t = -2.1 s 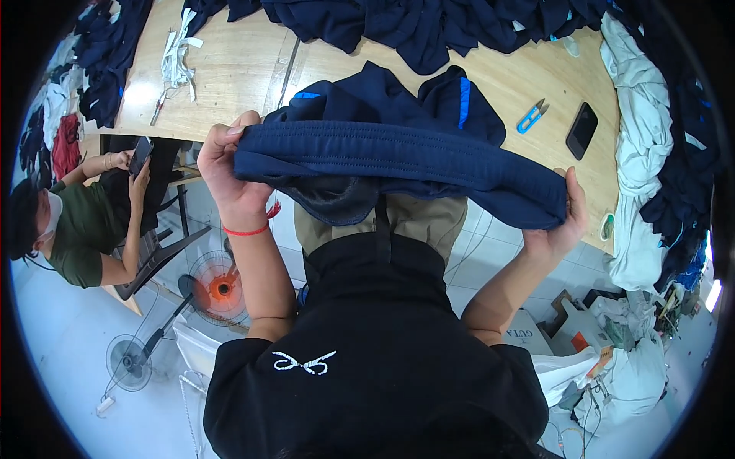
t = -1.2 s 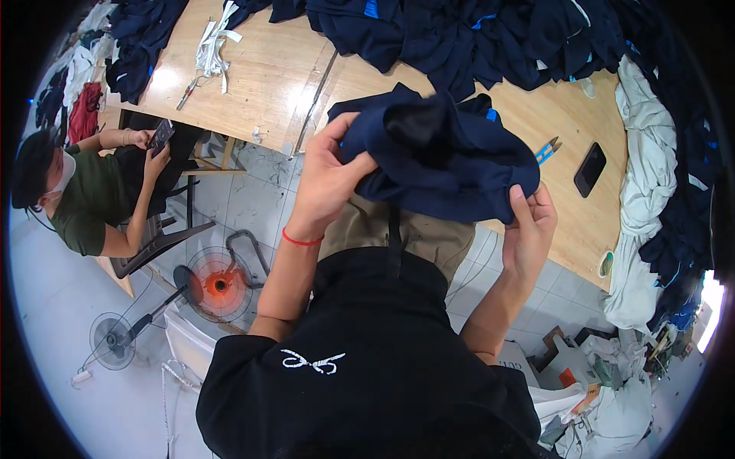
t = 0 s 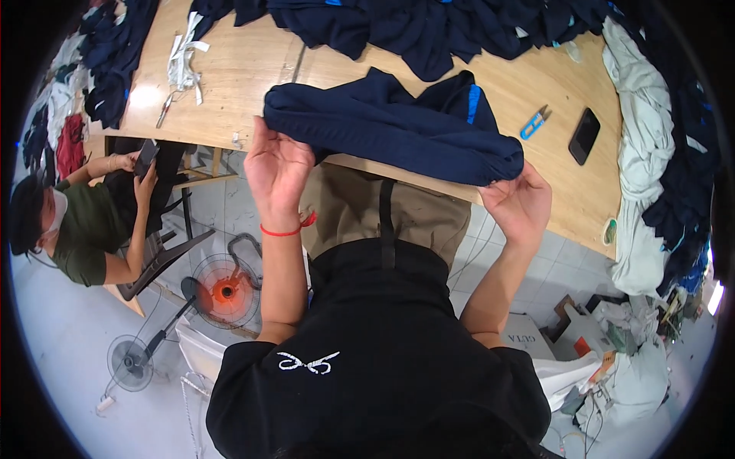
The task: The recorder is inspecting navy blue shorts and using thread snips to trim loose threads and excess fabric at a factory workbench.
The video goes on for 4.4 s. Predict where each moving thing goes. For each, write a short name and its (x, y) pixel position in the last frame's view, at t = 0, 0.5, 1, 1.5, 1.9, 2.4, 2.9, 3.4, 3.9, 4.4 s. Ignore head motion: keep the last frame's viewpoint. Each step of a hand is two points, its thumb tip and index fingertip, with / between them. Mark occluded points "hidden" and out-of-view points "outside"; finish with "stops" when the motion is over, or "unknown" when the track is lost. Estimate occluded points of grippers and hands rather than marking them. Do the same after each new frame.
navy shorts with blue stripes: (393, 126) (402, 127) (417, 134) (420, 124) (425, 129) (414, 153) (410, 137) (414, 133) (419, 141) (417, 148)
left hand: (254, 119)/(268, 102) (255, 116)/(271, 96) (331, 109)/(320, 106) (399, 158)/(407, 141) (409, 138)/(419, 133) (393, 129)/(400, 115) (421, 174)/(423, 182) (423, 174)/(421, 183) (414, 165)/(413, 177) (415, 169)/(419, 188)
right hand: (522, 161)/(504, 144) (538, 163)/(517, 145) (479, 142)/(477, 139) (525, 155)/(533, 148) (447, 169)/(450, 170) (474, 171)/(474, 179) (447, 176)/(451, 160) (439, 170)/(449, 168) (476, 174)/(475, 180) (456, 178)/(457, 186)

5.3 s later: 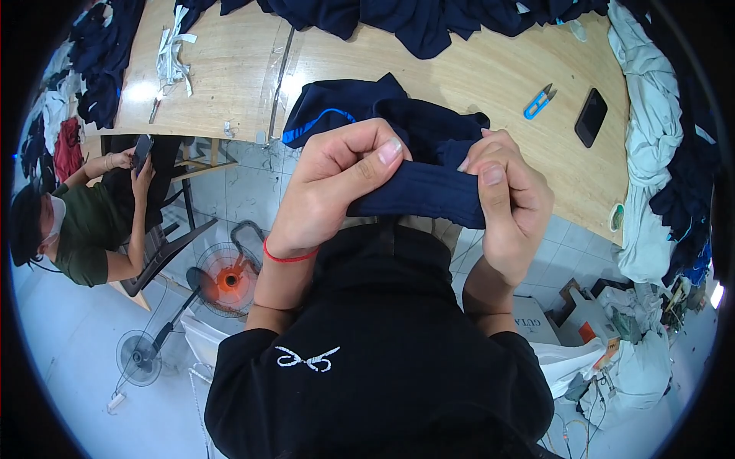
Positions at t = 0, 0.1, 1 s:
navy shorts with blue stripes: (411, 143) (411, 143) (392, 128)
left hand: (396, 145)/(404, 170) (396, 144)/(405, 169) (371, 115)/(348, 88)
right hand: (475, 164)/(469, 176) (476, 163)/(470, 176) (421, 130)/(435, 120)

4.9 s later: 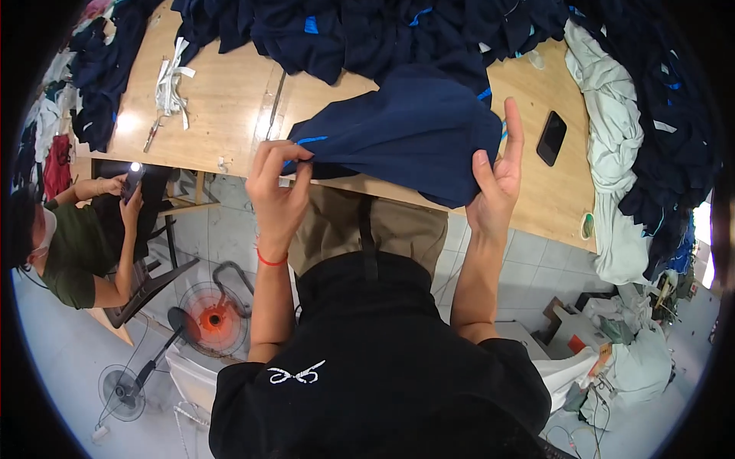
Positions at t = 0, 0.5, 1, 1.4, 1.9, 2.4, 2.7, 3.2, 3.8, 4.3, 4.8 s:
navy shorts with blue stripes: (402, 135) (399, 140) (388, 139) (372, 134) (372, 128) (375, 130) (370, 135) (348, 137) (359, 138) stops
blue-handled thread snips: (503, 135) (503, 135) (503, 135) (503, 135) (503, 135) (503, 135) (503, 135) (503, 135) (502, 131) (498, 163) (405, 193)
left hand: (305, 161)/(306, 153) (304, 167)/(307, 152) (312, 170)/(314, 159) (312, 163)/(308, 137) (271, 135)/(267, 120) (359, 148)/(353, 147) (323, 164)/(313, 109) (278, 155)/(248, 110) (347, 165)/(315, 122) (359, 175)/(327, 130) (366, 181)/(333, 138)
right hand: (473, 149)/(507, 104) (481, 157)/(504, 116) (484, 153)/(501, 119) (437, 163)/(438, 149) (455, 168)/(455, 162) (454, 174)/(451, 169) (435, 171)/(457, 130) (434, 175)/(430, 164) (483, 145)/(486, 135) (498, 171)/(505, 149) (379, 193)/(404, 172)

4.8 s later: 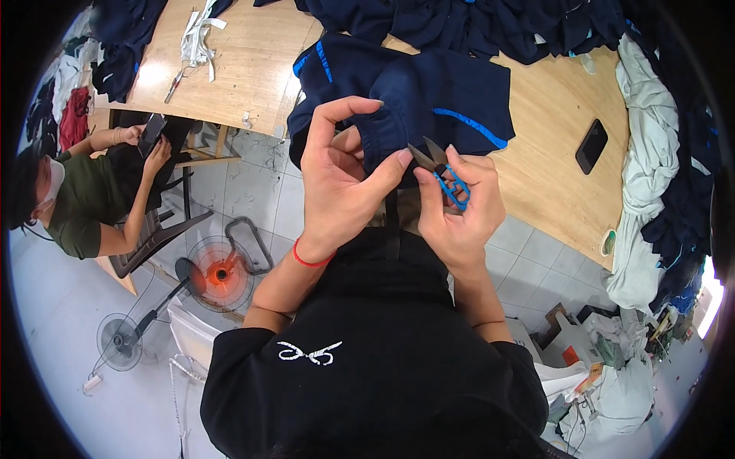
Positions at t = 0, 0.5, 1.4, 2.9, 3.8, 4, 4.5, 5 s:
navy shorts with blue stripes: (408, 106) (409, 104) (365, 106) (394, 129) (380, 108) stops
blue-handled thread snips: (443, 174) (442, 173) (472, 132) (508, 161) (484, 161) (469, 168) (468, 170) (511, 139)
left hand: (405, 155)/(375, 102) (404, 154)/(378, 104) (414, 165)/(411, 151) (318, 127)/(339, 113) (409, 138)/(411, 121) (417, 144)/(418, 125) (419, 154)/(419, 133) (402, 138)/(403, 119)
right hand: (416, 170)/(446, 152) (424, 165)/(440, 158) (459, 139)/(469, 132) (482, 153)/(473, 133) (477, 172)/(474, 156) (436, 175)/(459, 162) (430, 170)/(452, 173) (504, 138)/(511, 137)

